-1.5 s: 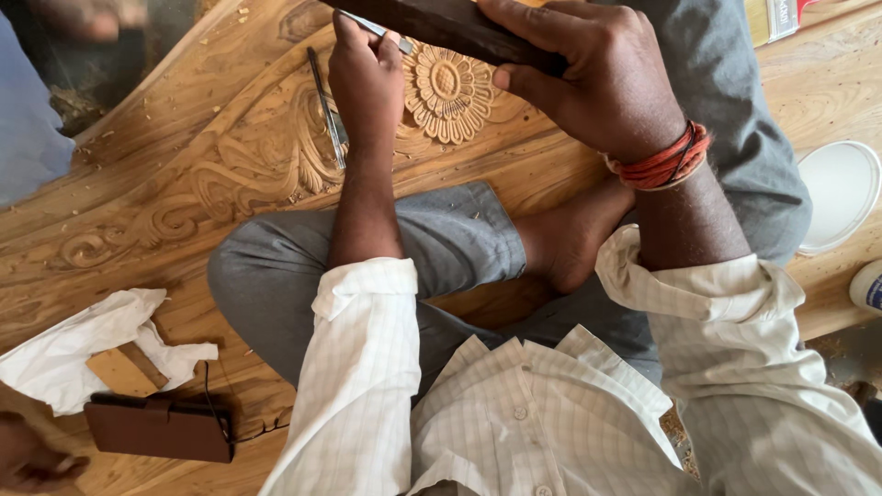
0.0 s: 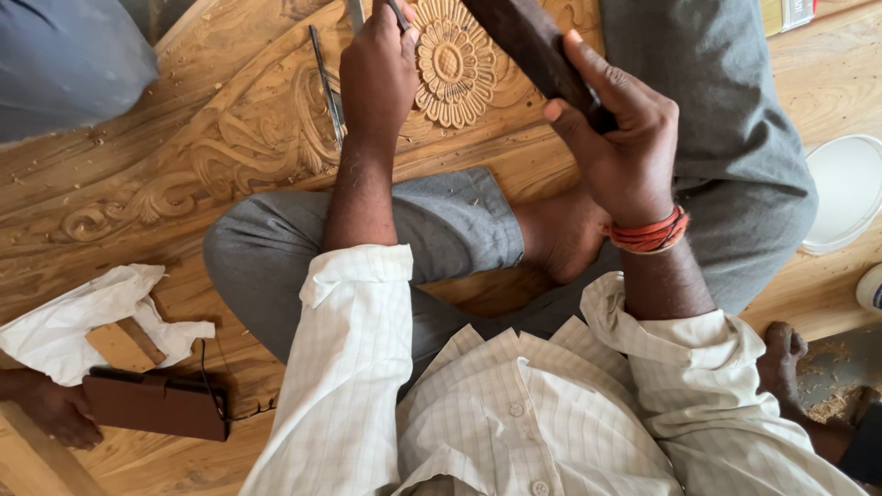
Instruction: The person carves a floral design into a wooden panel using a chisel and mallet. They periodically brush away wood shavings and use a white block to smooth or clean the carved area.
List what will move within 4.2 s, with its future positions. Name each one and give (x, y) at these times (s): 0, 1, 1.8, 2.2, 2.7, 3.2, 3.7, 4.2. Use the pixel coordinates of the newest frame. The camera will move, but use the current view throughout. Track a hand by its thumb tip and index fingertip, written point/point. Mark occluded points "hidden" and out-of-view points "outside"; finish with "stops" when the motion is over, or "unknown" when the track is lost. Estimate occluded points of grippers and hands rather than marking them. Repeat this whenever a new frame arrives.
dark wooden mallet stick: (531, 48) (425, 49) (486, 48) (476, 48) (433, 34) (402, 87) (522, 77) (601, 66)
narrow steel chisel: (397, 14) hidden (366, 59) (370, 31) (375, 30) (374, 61) (372, 93) (376, 117)
left hand: (411, 28)/(402, 11) (394, 33)/(391, 41) (386, 41)/(369, 38) (395, 38)/(371, 18) (404, 40)/(389, 40) (386, 63)/(379, 63) (391, 78)/(387, 77) (398, 107)/(385, 97)
right hand: (545, 107)/(574, 46) (502, 112)/(488, 66) (537, 116)/(558, 55) (535, 123)/(557, 65) (506, 106)/(511, 49) (486, 127)/(458, 76) (578, 164)/(605, 106) (614, 159)/(624, 130)

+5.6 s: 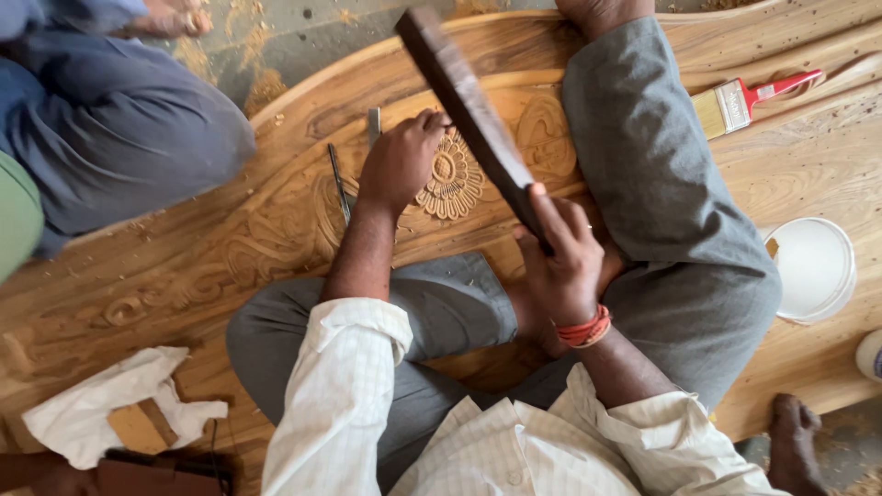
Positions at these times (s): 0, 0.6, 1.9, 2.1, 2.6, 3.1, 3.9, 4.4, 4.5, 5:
dark wooden mallet stick: (477, 127) (469, 117) (517, 123) (502, 125) (469, 128) (442, 144) (560, 128) (502, 131) (481, 130) (468, 129)
narrow steel chisel: hidden (408, 100) (407, 112) (424, 111) (417, 106) (414, 107) (411, 109) (421, 104) stops
left hand: (432, 131)/(440, 115) (421, 114)/(419, 105) (417, 115)/(410, 109) (423, 120)/(424, 112) (420, 115)/(418, 99) (420, 138)/(409, 129) (421, 115)/(419, 107) (433, 113)/(429, 110) (435, 118)/(429, 112) (437, 119)/(429, 105)
right hand: (517, 229)/(537, 188) (515, 219)/(535, 177) (547, 212)/(570, 173) (539, 216)/(561, 178) (522, 213)/(532, 179) (514, 213)/(511, 179) (569, 197)/(599, 159) (547, 212)/(569, 177) (534, 214)/(553, 182) (528, 208)/(539, 177)

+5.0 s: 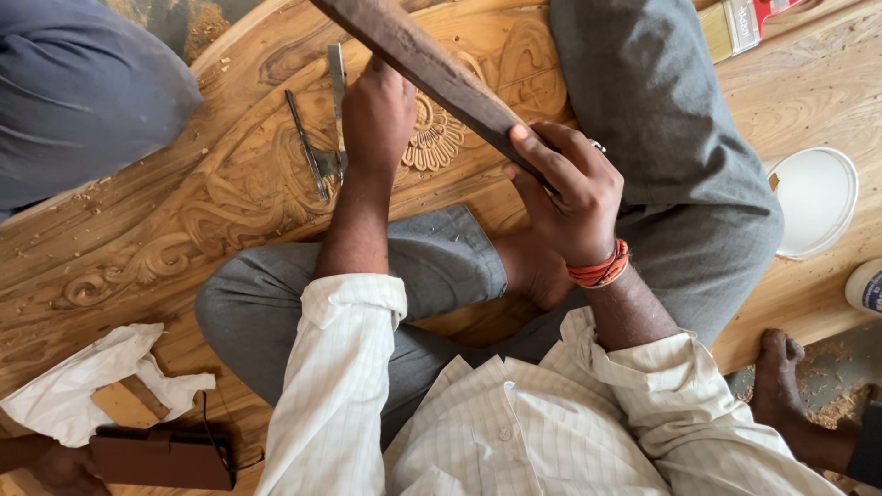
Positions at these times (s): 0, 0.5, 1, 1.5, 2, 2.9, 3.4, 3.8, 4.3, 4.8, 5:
dark wooden mallet stick: (431, 76) (483, 65) (458, 75) (433, 70) (475, 53) (453, 57) (444, 59) (460, 63) (440, 66) (455, 66) (460, 62)
narrow steel chisel: (389, 50) (393, 51) (390, 48) (389, 47) (388, 45) (403, 43) (410, 48) (415, 52) hidden hidden hidden
left hand: (404, 67)/(394, 50) (403, 60)/(401, 50) (398, 62)/(402, 27) (422, 65)/(416, 61) (399, 54)/(398, 46) (409, 68)/(404, 54) (408, 78)/(409, 27) (411, 66)/(413, 37) (412, 68)/(419, 60) (412, 62)/(413, 22) (417, 63)/(422, 39)
right hand: (506, 165)/(516, 129) (526, 155)/(546, 111) (516, 172)/(539, 131) (506, 172)/(519, 132) (518, 162)/(540, 118) (514, 168)/(536, 130) (512, 162)/(526, 124) (516, 164)/(536, 124) (510, 162)/(515, 126) (515, 166)/(534, 129) (519, 162)/(533, 124)

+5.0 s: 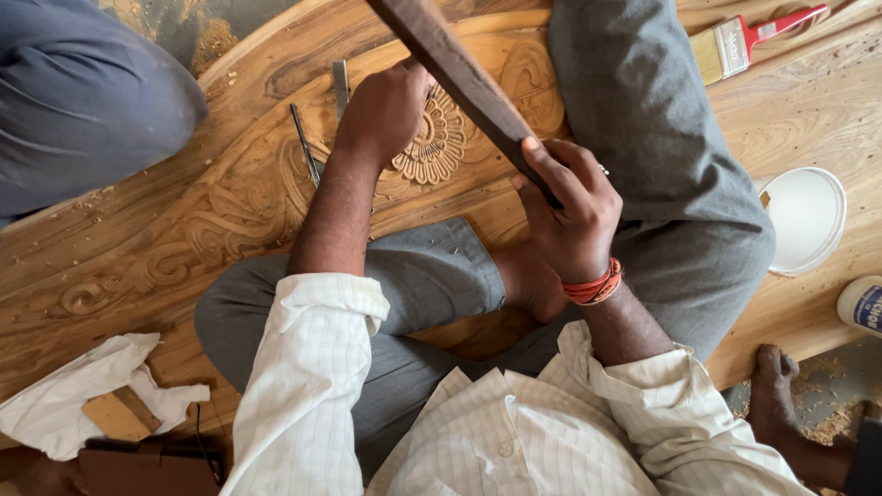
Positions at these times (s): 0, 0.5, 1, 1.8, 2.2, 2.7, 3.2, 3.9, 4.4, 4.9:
dark wooden mallet stick: (462, 80) (496, 82) (484, 84) (477, 84) (553, 71) (536, 129) (513, 136) stops
narrow steel chisel: hidden (408, 63) (417, 66) (414, 63) (412, 62) (273, 209) (296, 215) stops
red-handled paintbrush: (746, 43) (746, 43) (746, 43) (746, 43) (746, 43) (746, 43) (747, 64) (512, 12) (418, 55) (415, 16)
left hand: (419, 80)/(424, 57) (426, 70)/(422, 68) (422, 77)/(424, 70) (432, 85)/(436, 76) (414, 101)/(414, 88) (302, 211)/(280, 209) (304, 227)/(306, 243) (320, 142)/(303, 146) (316, 131)/(297, 134) (309, 131)/(297, 132)
right hand: (519, 176)/(532, 140) (535, 175)/(558, 136) (533, 178)/(557, 141) (525, 180)/(545, 143) (565, 151)/(584, 116) (528, 191)/(548, 205) (717, 51)/(776, 48) (476, 57)/(472, 34) (412, 79)/(428, 62) (403, 41)/(425, 39)

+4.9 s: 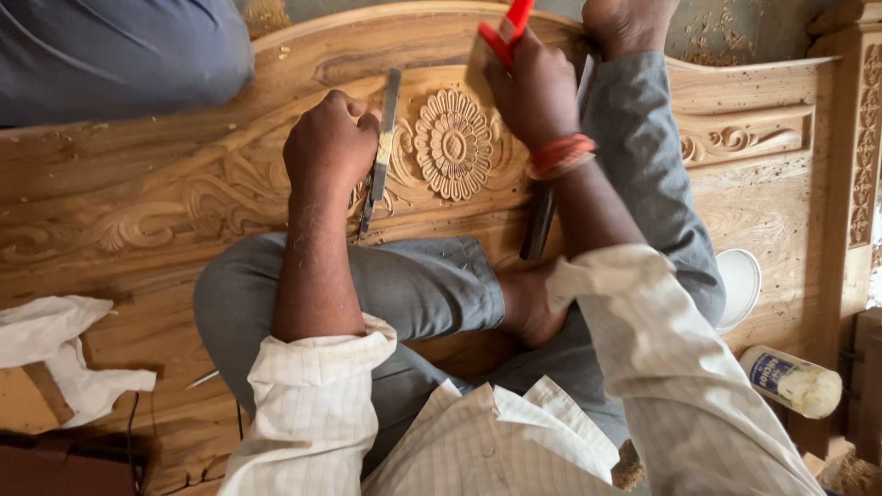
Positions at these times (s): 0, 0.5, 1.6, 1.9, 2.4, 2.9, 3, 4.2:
red-handled paintbrush: (502, 44) (453, 65) (534, 102) (737, 126) (708, 145) (716, 152) (700, 151) (700, 151)
left hand: (374, 115)/(354, 112) (369, 115)/(348, 110) (344, 129)/(350, 133) (328, 158)/(322, 158) (384, 216)/(354, 207) (386, 225)/(361, 202) (396, 244)/(373, 227) (444, 169)/(435, 181)
right hand: (488, 62)/(504, 68) (441, 82)/(458, 77) (533, 161)/(538, 155) (725, 128)/(727, 131) (690, 151)/(702, 162) (702, 162)/(722, 147) (700, 165)/(715, 153) (517, 200)/(518, 185)

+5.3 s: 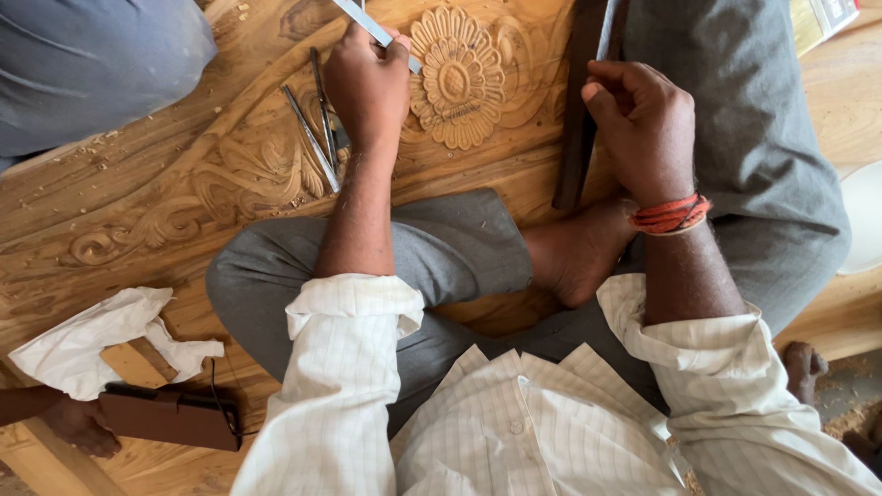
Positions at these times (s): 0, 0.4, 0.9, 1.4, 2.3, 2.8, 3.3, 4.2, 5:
wide flat steel chisel: (375, 30) (382, 24) (381, 30) (366, 35) (359, 57) (396, 24) (414, 29) (416, 18) (422, 13)
left hand: (397, 36)/(391, 35) (406, 39)/(403, 38) (403, 35)/(395, 32) (406, 40)/(398, 41) (398, 40)/(393, 35) (408, 27)/(401, 21) (417, 19)/(417, 15) (418, 16)/(404, 18) (410, 6)/(411, 8)
right hand: (590, 86)/(598, 66) (584, 97)/(590, 75) (587, 98)/(592, 75) (581, 98)/(587, 76) (574, 105)/(582, 84) (573, 108)/(578, 88) (574, 107)/(580, 86) (577, 105)/(581, 81) (589, 101)/(624, 56)

